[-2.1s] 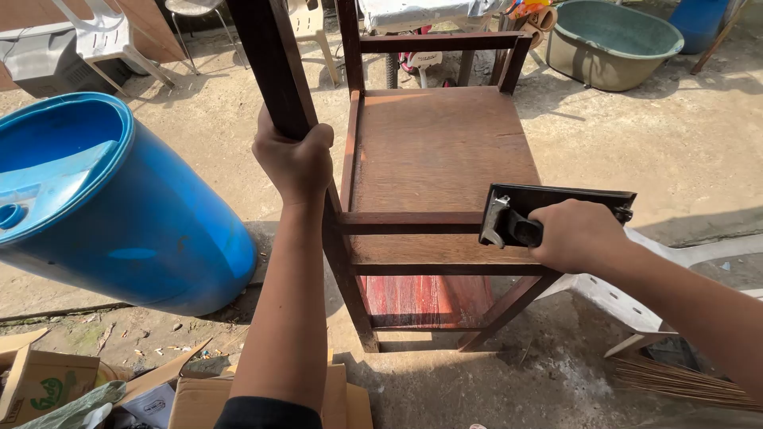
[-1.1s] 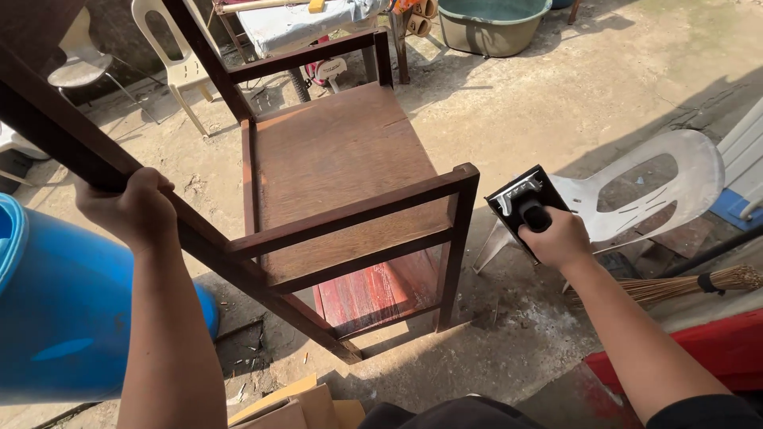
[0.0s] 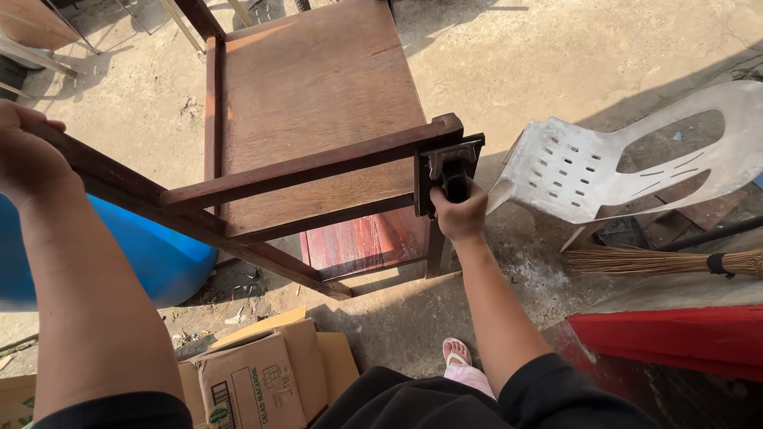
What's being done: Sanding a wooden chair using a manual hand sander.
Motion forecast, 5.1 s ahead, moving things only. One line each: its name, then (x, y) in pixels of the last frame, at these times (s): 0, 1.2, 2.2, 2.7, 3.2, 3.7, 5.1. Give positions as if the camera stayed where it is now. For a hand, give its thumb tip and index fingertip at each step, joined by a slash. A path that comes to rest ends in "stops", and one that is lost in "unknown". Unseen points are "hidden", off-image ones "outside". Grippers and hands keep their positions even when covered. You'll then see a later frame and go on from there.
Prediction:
black hand sander: (448, 175) (440, 188) (438, 177) (453, 167) (428, 166) (263, 198) (474, 76)
brown wooden armchair: (316, 137) (312, 139) (306, 137) (303, 139) (312, 132) (304, 139) (364, 13)
left hand: (31, 123)/(47, 130) (33, 127)/outside (44, 140)/outside (45, 145)/(25, 126) (58, 145)/(39, 134) (47, 145)/(28, 134) (266, 151)/(246, 129)
right hand: (437, 185)/(441, 190) (429, 199)/(434, 204) (423, 192)/(427, 200) (439, 180)/(444, 193) (414, 185)/(421, 194) (234, 220)/(248, 213) (466, 81)/(474, 83)

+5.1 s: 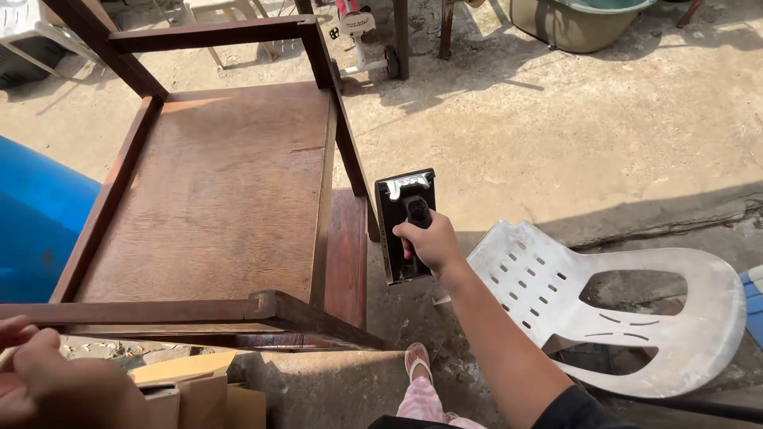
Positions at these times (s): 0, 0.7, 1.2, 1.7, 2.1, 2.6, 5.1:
black hand sander: (408, 225) (309, 161) (304, 165) (352, 178) (406, 126) (318, 101) (413, 138)
brown wooden armchair: (209, 209) (209, 209) (253, 212) (271, 213) (306, 200) (306, 197) (370, 232)
left hand: (102, 315)/(69, 299) outside outside/(337, 423) (339, 422)/(334, 414) outside/(325, 415) (355, 403)/(340, 399) (275, 368)/(278, 359)
right hand: (398, 229)/(407, 233) (316, 175)/(319, 172) (323, 175)/(313, 173) (369, 193)/(368, 189) (401, 138)/(401, 133) (325, 111)/(324, 119) (408, 169)/(397, 156)

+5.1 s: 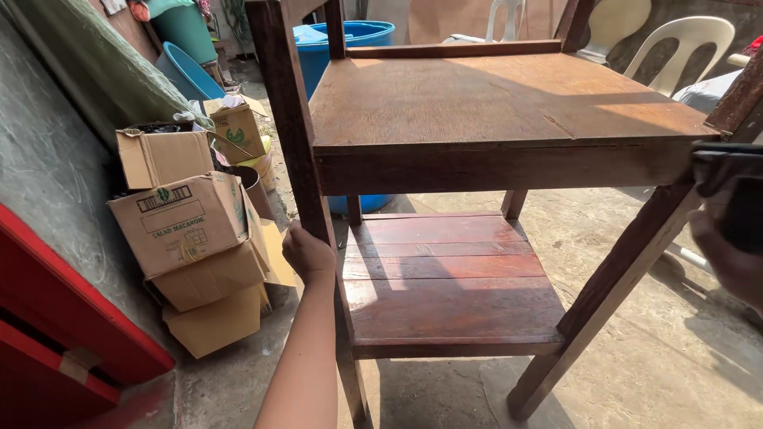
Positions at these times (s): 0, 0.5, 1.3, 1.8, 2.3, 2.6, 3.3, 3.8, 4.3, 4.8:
black hand sander: (730, 191) (415, 174) (546, 156) (533, 171) (446, 180) (519, 249) (552, 210) (396, 150) (491, 219) (525, 221)
brown wooden armchair: (495, 149) (505, 142) (474, 138) (489, 150) (518, 152) (526, 152) (526, 152) (488, 114) (486, 130) (485, 129)
left hand: (297, 224)/(309, 231) (316, 215)/(325, 218) (309, 214)/(324, 211) (319, 218)/(335, 217) (316, 223)/(329, 218) (284, 336)/(289, 343) (305, 268)/(277, 264) (337, 210)/(330, 204) (332, 214)/(327, 205) (330, 221)/(308, 218)
right hand: (655, 223)/(661, 204) (407, 211)/(411, 206) (510, 200)/(520, 188) (496, 206)/(512, 202) (422, 213)/(430, 210) (479, 264)/(500, 269) (527, 212)/(553, 191) (344, 174)/(389, 159) (486, 286)/(508, 214) (519, 316)/(543, 217)

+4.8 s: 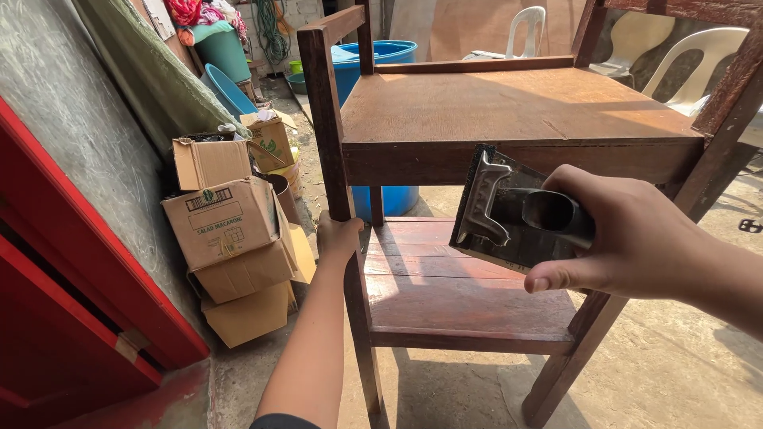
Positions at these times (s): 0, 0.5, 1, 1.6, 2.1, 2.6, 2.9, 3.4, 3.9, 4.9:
black hand sander: (531, 217) (575, 248) (584, 269) (588, 294) (596, 292) (613, 200) (475, 170) (526, 156) (511, 172) (439, 171)
brown wooden armchair: (501, 141) (510, 140) (510, 140) (510, 140) (510, 140) (510, 140) (510, 140) (491, 115) (505, 133) (498, 139)
left hand: (359, 224)/(339, 222) (534, 256)/(455, 243) (565, 331)/(483, 280) (595, 387)/(565, 386) (640, 393)/(619, 361) (361, 213)/(353, 223) (326, 41)/(280, 45) (356, 80)/(339, 89) (337, 112)/(333, 123) (348, 115)/(340, 124)
right hand: (525, 294)/(548, 214) (570, 318)/(592, 237) (576, 310)/(588, 266) (580, 326)/(586, 281) (610, 355)/(604, 283) (589, 217)/(609, 205) (467, 171)/(475, 170) (505, 164)/(515, 171) (496, 186)/(500, 188) (432, 176)/(437, 181)

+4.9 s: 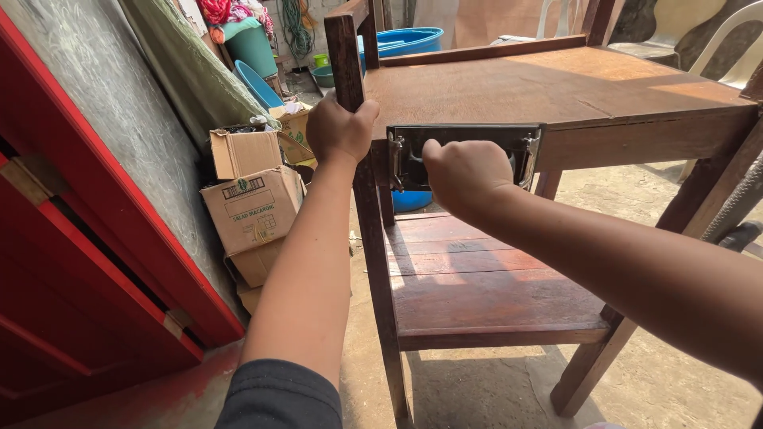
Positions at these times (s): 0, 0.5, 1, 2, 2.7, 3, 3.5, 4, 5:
black hand sander: (463, 157) (456, 152) (484, 150) (502, 150) (464, 155) (551, 149) (551, 144) (496, 152) (681, 239)
brown wooden armchair: (525, 122) (529, 121) (531, 117) (529, 119) (531, 116) (533, 108) (528, 107) (524, 115) (503, 121)
left hand: (369, 103)/(361, 112) (383, 87)/(365, 111) (381, 86)/(365, 106) (376, 87)/(363, 105) (373, 84)/(359, 105) (375, 85)/(358, 106) (369, 86)/(359, 104) (369, 89)/(359, 105) (295, 223)/(313, 223)
right hand: (455, 163)/(460, 168) (449, 155)/(457, 164) (471, 163)/(480, 169) (480, 157)/(487, 166) (444, 162)/(456, 176) (516, 161)/(523, 172) (524, 159)/(533, 169) (482, 158)/(488, 166) (690, 238)/(696, 230)

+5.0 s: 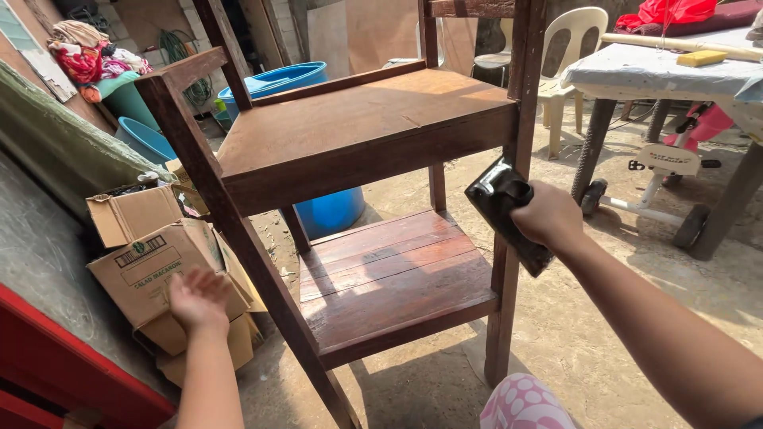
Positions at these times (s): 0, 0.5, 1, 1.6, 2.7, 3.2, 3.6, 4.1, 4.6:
black hand sander: (510, 214) (462, 315) (486, 161) (470, 152) (421, 164) (315, 184) (375, 179) (412, 178) (418, 166)
left hand: (189, 278)/(210, 274) (225, 408)/(195, 411) (164, 123)/(162, 121) (199, 127)/(211, 138) (201, 130)/(211, 139) (201, 134)/(210, 142) (197, 134)/(208, 142) (203, 136)/(212, 145) (198, 133)/(205, 141)
right hand: (514, 212)/(518, 205) (462, 297)/(464, 297) (471, 180)/(477, 171) (439, 170)/(451, 165) (403, 184)/(417, 181) (316, 204)/(316, 202) (365, 200)/(373, 202) (387, 195)/(398, 191) (398, 186)/(411, 185)

